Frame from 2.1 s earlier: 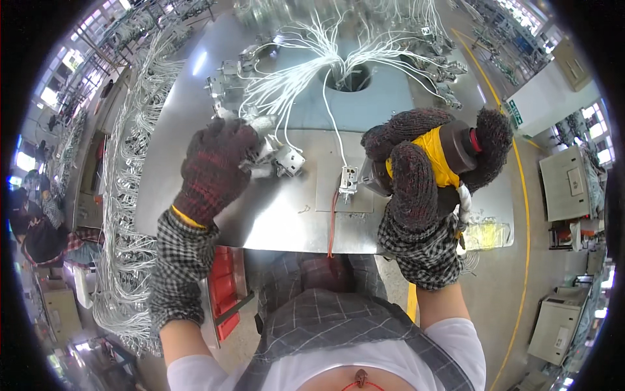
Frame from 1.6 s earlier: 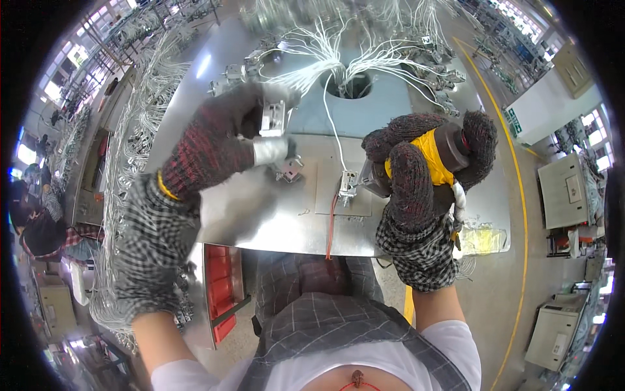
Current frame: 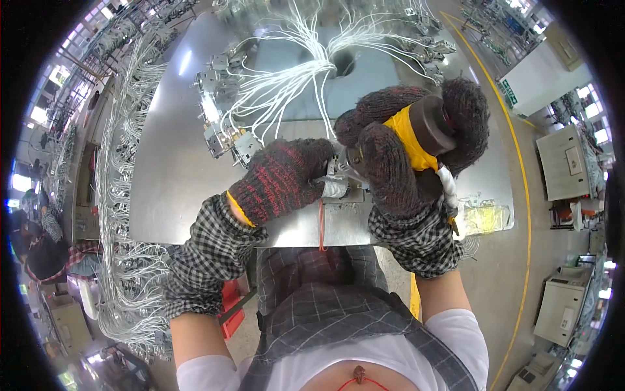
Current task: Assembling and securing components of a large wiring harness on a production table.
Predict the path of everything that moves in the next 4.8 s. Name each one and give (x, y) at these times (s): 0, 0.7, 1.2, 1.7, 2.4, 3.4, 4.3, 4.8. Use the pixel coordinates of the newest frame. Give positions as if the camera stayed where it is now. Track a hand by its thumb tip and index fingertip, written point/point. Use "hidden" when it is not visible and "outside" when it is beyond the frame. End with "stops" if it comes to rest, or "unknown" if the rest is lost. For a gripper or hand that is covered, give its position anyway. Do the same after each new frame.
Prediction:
electric screwdriver wrapped in yellow tape: (410, 139) (416, 136) (416, 134) (419, 130) (431, 125) (416, 134) (444, 120) (438, 126)
metal thermostat with white lead: hidden hidden hidden (303, 175) (328, 164) (335, 168) (352, 170) (361, 168)
metal thermostat with white lead: hidden hidden hidden hidden hidden (263, 170) (329, 170) (334, 165)
left hand: (333, 187)/(334, 153) (330, 189)/(328, 142) (286, 167)/(292, 153) (319, 190)/(318, 141) (336, 190)/(330, 147) (256, 157)/(264, 137) (340, 196)/(335, 141) (345, 193)/(333, 149)
right hand: (371, 128)/(462, 71) (376, 127)/(476, 77) (380, 125)/(433, 76) (396, 106)/(487, 67) (438, 109)/(502, 78) (370, 128)/(444, 67) (428, 103)/(493, 74) (426, 107)/(497, 78)

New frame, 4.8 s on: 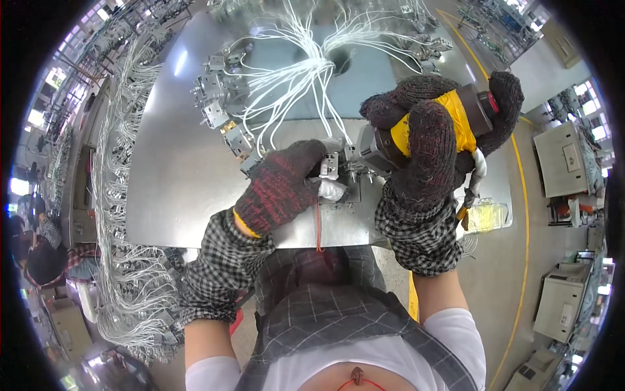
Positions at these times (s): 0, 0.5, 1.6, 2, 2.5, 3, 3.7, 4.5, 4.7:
electric screwdriver wrapped in yellow tape: (435, 125) (414, 135) (417, 128) (445, 121) (419, 136) (421, 140) (427, 128) (433, 132) (428, 133)
metal thermostat with white lead: hidden hidden (283, 173) (325, 167) (353, 178) stops
metal thermostat with white lead: hidden hidden hidden hidden hidden (285, 164) (308, 165) (326, 169) (324, 165)
left hand: (341, 193)/(329, 148) (268, 171)/(285, 143) (316, 196)/(300, 147) (342, 192)/(328, 148) (301, 175)/(308, 139) (262, 150)/(263, 136) (324, 192)/(318, 140) (342, 198)/(329, 148) (342, 196)/(330, 145)
right hand: (423, 106)/(495, 76) (369, 127)/(466, 71) (395, 114)/(470, 65) (444, 100)/(504, 76) (392, 131)/(471, 69) (383, 144)/(466, 75) (417, 106)/(486, 71) (411, 120)/(499, 78) (410, 120)/(497, 78)

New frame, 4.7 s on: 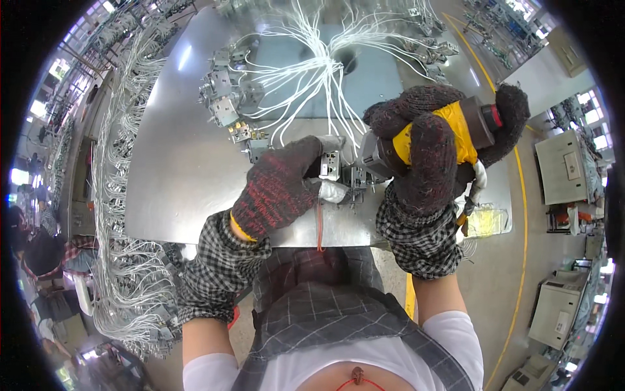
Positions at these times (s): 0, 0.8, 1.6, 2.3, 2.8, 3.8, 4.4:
electric screwdriver wrapped in yellow tape: (436, 137) (423, 146) (425, 146) (478, 129) (431, 138) (419, 145) (422, 144)
metal thermostat with white lead: (330, 164) (336, 172) (336, 172) (376, 173) hidden hidden hidden
metal thermostat with white lead: hidden hidden (279, 122) (349, 166) (337, 168) (366, 184) (366, 184)
left hand: (346, 196)/(335, 145) (281, 174)/(292, 147) (292, 150)/(298, 109) (354, 193)/(355, 138) (349, 198)/(336, 153) (306, 156)/(299, 145) (306, 166)/(312, 143)
right hand: (420, 124)/(505, 86) (377, 137)/(483, 84) (384, 133)/(457, 90) (476, 108)/(528, 87) (412, 129)/(488, 84) (373, 135)/(477, 80) (382, 129)/(475, 80)

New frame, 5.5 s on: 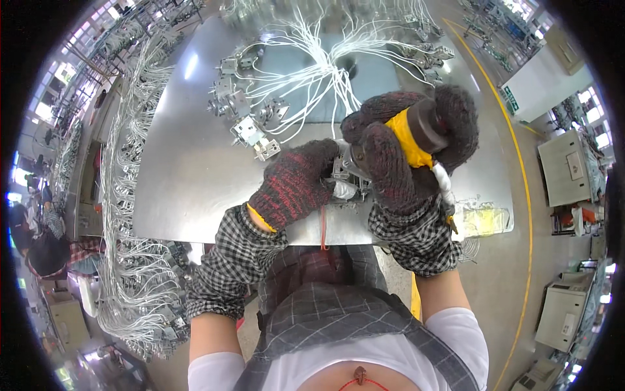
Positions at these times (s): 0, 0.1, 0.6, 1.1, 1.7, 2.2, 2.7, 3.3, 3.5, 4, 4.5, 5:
electric screwdriver wrapped in yellow tape: (406, 140) (412, 138) (415, 137) (414, 140) (410, 135) (432, 127) (410, 135) (431, 120) (437, 120) (416, 138) stops
metal thermostat with white lead: hidden hidden hidden (304, 146) (308, 172) (332, 166) (336, 169) (336, 169) (357, 177) hidden hidden hidden
metal thermostat with white lead: hidden hidden hidden hidden (262, 148) (262, 148) (262, 148) (320, 168) (339, 176) (336, 166) stops
metal thermostat with white lead: hidden hidden hidden hidden hidden hidden hidden hidden hidden hidden (239, 101) (308, 169)
left hand: (352, 194)/(341, 150) (349, 194)/(337, 151) (310, 131)/(308, 88) (319, 158)/(311, 136) (318, 197)/(314, 152) (349, 196)/(332, 152) (288, 156)/(267, 113) (332, 181)/(326, 150) (350, 192)/(344, 151) (335, 174)/(325, 136) (255, 114)/(252, 85) (312, 196)/(307, 155)
right hand: (367, 127)/(444, 80) (378, 129)/(455, 81) (372, 126)/(454, 80) (369, 127)/(451, 82) (374, 116)/(461, 72) (436, 106)/(496, 81) (372, 123)/(460, 76) (420, 95)/(491, 76) (429, 99)/(492, 78) (401, 125)/(450, 78) (387, 116)/(471, 77) (383, 117)/(466, 77)

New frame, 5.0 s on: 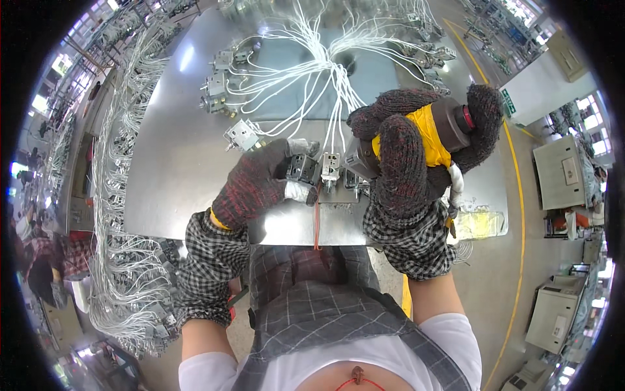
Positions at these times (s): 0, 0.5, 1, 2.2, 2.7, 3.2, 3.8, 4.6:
electric screwdriver wrapped in yellow tape: (418, 139) (443, 132) (393, 142) (414, 142) (414, 144) (448, 128) (411, 136) (438, 130)
metal thermostat with white lead: (303, 169) (324, 165) (332, 169) stops
metal thermostat with white lead: hidden hidden hidden hidden (274, 120) (322, 158) (328, 171) (328, 171)
metal thermostat with white lead: hidden hidden hidden hidden hidden (248, 147) (269, 153) (300, 164)
left hand: (306, 195)/(301, 153) (345, 190)/(330, 147) (328, 184)/(314, 132) (247, 158)/(262, 128) (278, 141)/(286, 107) (345, 182)/(333, 142) (288, 168)/(300, 123) (308, 172)/(312, 154)
right hand: (383, 119)/(473, 82) (444, 112)/(507, 90) (376, 129)/(472, 80) (371, 128)/(440, 78) (373, 131)/(432, 89) (456, 105)/(506, 84) (367, 126)/(452, 75) (427, 110)/(500, 82)

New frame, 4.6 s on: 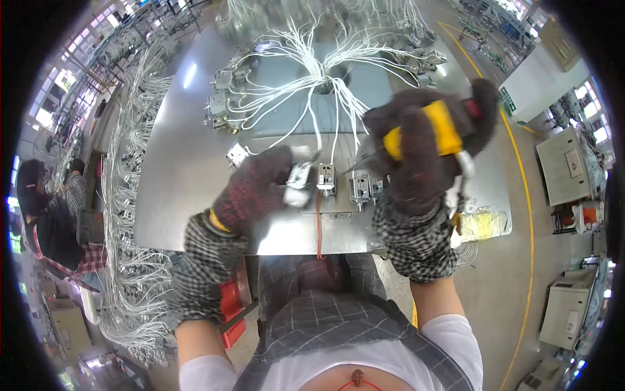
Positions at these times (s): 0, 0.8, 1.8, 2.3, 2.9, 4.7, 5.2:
electric screwdriver wrapped in yellow tape: (423, 134) (418, 134) (442, 124) (421, 135) (397, 140) (403, 131) (451, 129)
metal thermostat with white lead: (300, 176) (331, 176) (364, 185) hidden hidden hidden hidden
metal thermostat with white lead: (237, 154) (237, 154) (332, 173) (333, 178) (331, 176) (329, 180) (366, 177)
metal thermostat with white lead: hidden hidden hidden hidden hidden (294, 159) (339, 165)
left hand: (308, 183)/(311, 166) (344, 198)/(327, 162) (349, 199)/(338, 155) (343, 194)/(335, 156) (343, 200)/(334, 161) (302, 172)/(311, 143) (341, 185)/(336, 147)
right hand: (409, 116)/(481, 79) (409, 117)/(467, 82) (437, 104)/(475, 77) (403, 115)/(467, 82) (365, 132)/(443, 79) (390, 113)/(453, 66) (447, 110)/(496, 89)

